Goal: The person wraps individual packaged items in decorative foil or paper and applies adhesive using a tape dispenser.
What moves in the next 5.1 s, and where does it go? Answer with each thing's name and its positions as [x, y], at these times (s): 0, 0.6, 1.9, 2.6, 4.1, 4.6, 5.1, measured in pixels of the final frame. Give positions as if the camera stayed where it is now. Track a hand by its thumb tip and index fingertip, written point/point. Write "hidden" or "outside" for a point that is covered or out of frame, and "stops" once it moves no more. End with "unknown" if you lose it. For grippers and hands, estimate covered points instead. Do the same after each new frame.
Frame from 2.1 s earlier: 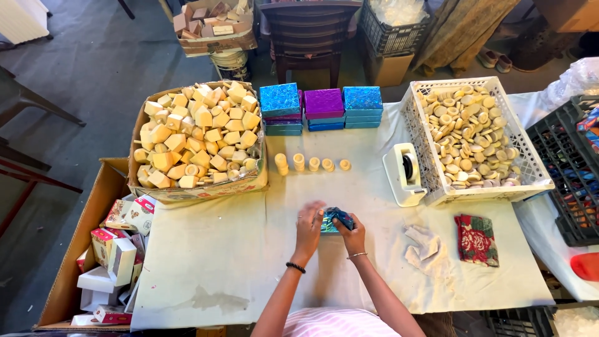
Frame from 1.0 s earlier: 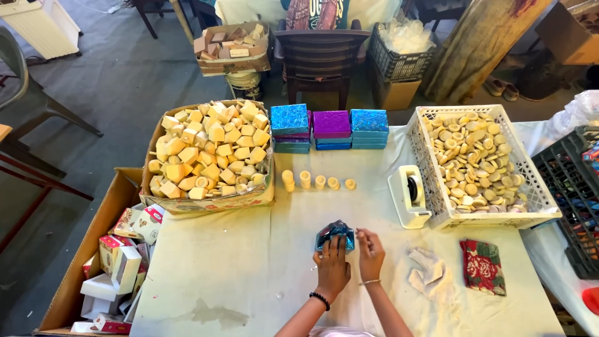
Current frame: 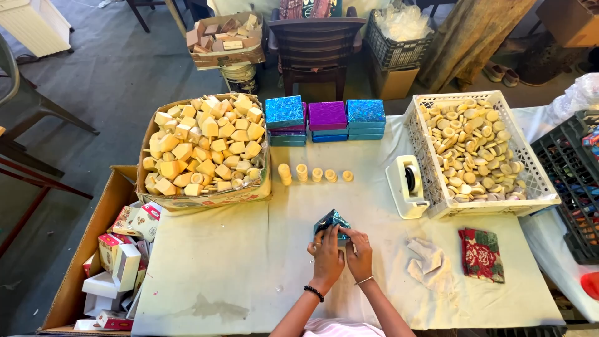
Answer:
left hand: [338, 252]/[336, 226] [336, 251]/[337, 228] [332, 239]/[331, 223] [324, 219]/[316, 220] [330, 230]/[324, 221] [324, 218]/[326, 222] [330, 220]/[327, 221]
right hand: [349, 241]/[343, 228] [349, 241]/[344, 228] [347, 231]/[342, 230] [348, 234]/[335, 229] [345, 226]/[342, 218] [353, 217]/[340, 219] [343, 218]/[340, 224]

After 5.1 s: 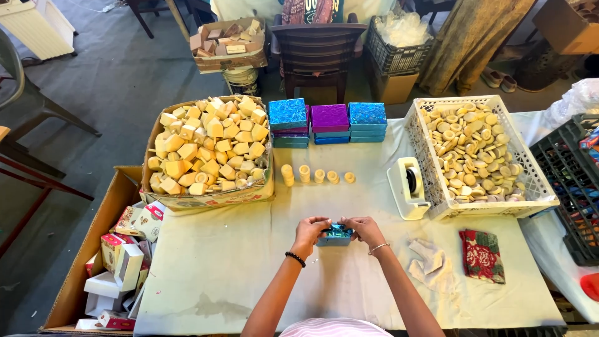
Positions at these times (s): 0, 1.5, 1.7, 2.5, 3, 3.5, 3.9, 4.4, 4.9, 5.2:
left hand: [330, 220]/[328, 221] [333, 225]/[328, 217] [331, 224]/[327, 217] [333, 238]/[329, 223] [330, 233]/[327, 226] stops
right hand: [343, 218]/[340, 224] [339, 223]/[337, 215] [340, 224]/[341, 213] [342, 224]/[341, 222] [362, 223]/[358, 219] [418, 197]/[419, 197] [417, 196]/[420, 199] [420, 207]/[421, 207] [416, 217]/[417, 215] [357, 219]/[365, 204]

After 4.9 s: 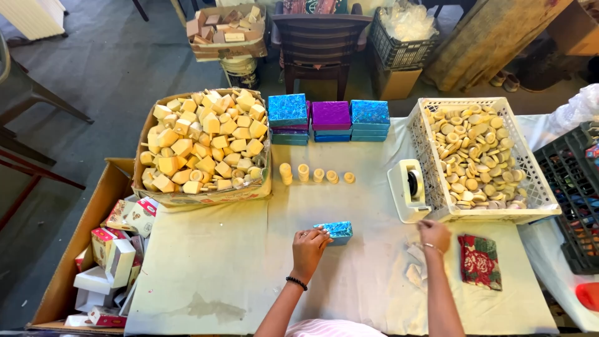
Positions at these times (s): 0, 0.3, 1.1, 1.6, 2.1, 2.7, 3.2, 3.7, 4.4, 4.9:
blue foil-wrapped box: [334, 232] [334, 231] [337, 231] [336, 229] [335, 230] [335, 231] [328, 242] [352, 231] [332, 113] [326, 107]
left hand: [332, 237]/[328, 235] [331, 237]/[327, 233] [328, 235]/[338, 226] [328, 235]/[335, 226] [329, 238]/[333, 227] [329, 238]/[337, 230] [331, 254]/[312, 223] [354, 240]/[346, 223] [347, 123]/[350, 111] [337, 111]/[342, 100]
right hand: [419, 222]/[419, 221] [360, 226]/[368, 209] [346, 241]/[352, 223] [338, 234]/[340, 230] [338, 231]/[338, 228] [353, 262]/[346, 254] [358, 263]/[363, 241] [361, 255]/[364, 239] unknown

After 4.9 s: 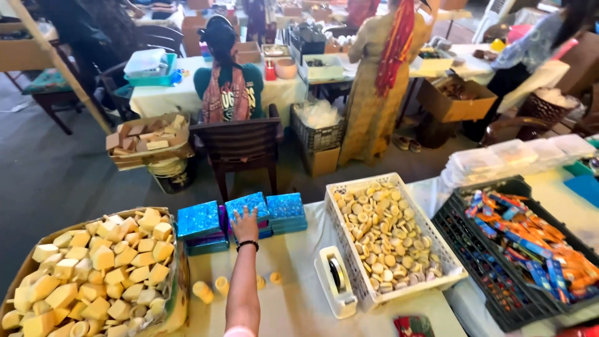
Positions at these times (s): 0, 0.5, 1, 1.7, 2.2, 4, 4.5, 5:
white wiping cloth: hidden hidden hidden outside outside outside [420, 294] [409, 255]
left hand: [252, 217]/[257, 205] outside outside [108, 286]/[101, 252] [97, 279]/[110, 246] unknown

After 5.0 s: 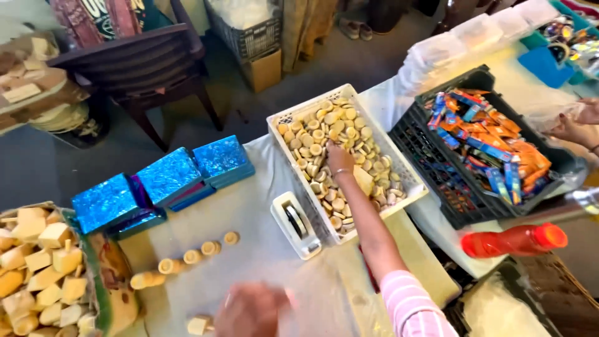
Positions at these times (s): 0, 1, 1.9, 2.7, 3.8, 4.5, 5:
white wiping cloth: [363, 181] [358, 194] [365, 187] [311, 294] [323, 313] [315, 325] outside
round wooden disc: hidden [279, 277] [275, 292] [276, 276] [245, 300] outside outside
round wooden disc: hidden hidden [351, 162] [307, 270] [253, 303] [231, 330] outside
right hand: [330, 148]/[331, 148] [338, 176]/[346, 155] [351, 165]/[356, 156] [310, 267]/[309, 270] [313, 307]/[319, 308] [316, 304]/[320, 305] [258, 312]/[237, 295]

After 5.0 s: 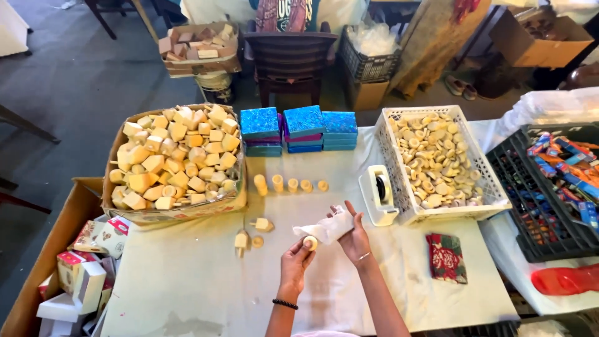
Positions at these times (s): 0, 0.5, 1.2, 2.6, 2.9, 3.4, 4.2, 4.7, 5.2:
white wiping cloth: [328, 227] [318, 241] [341, 240] [329, 248] [331, 245] [335, 254] [325, 258] [323, 254] [324, 243]
round wooden disc: [310, 242] [316, 244] [338, 244] [328, 251] [328, 243] [334, 256] [324, 259] [323, 255] hidden
left hand: [307, 243]/[309, 237] [317, 242]/[320, 237] [332, 254]/[332, 246] [329, 251]/[330, 246] [325, 249]/[326, 238] [329, 258]/[330, 250] [325, 264]/[321, 251] [322, 258]/[319, 246] [323, 247]/[321, 237]
right hand: [362, 212]/[344, 202] [324, 243]/[321, 232] [343, 243]/[340, 239] [335, 252]/[332, 244] [335, 246]/[335, 239] [340, 258]/[339, 248] [332, 260]/[328, 251] [332, 256]/[326, 245] [332, 243]/[325, 234]

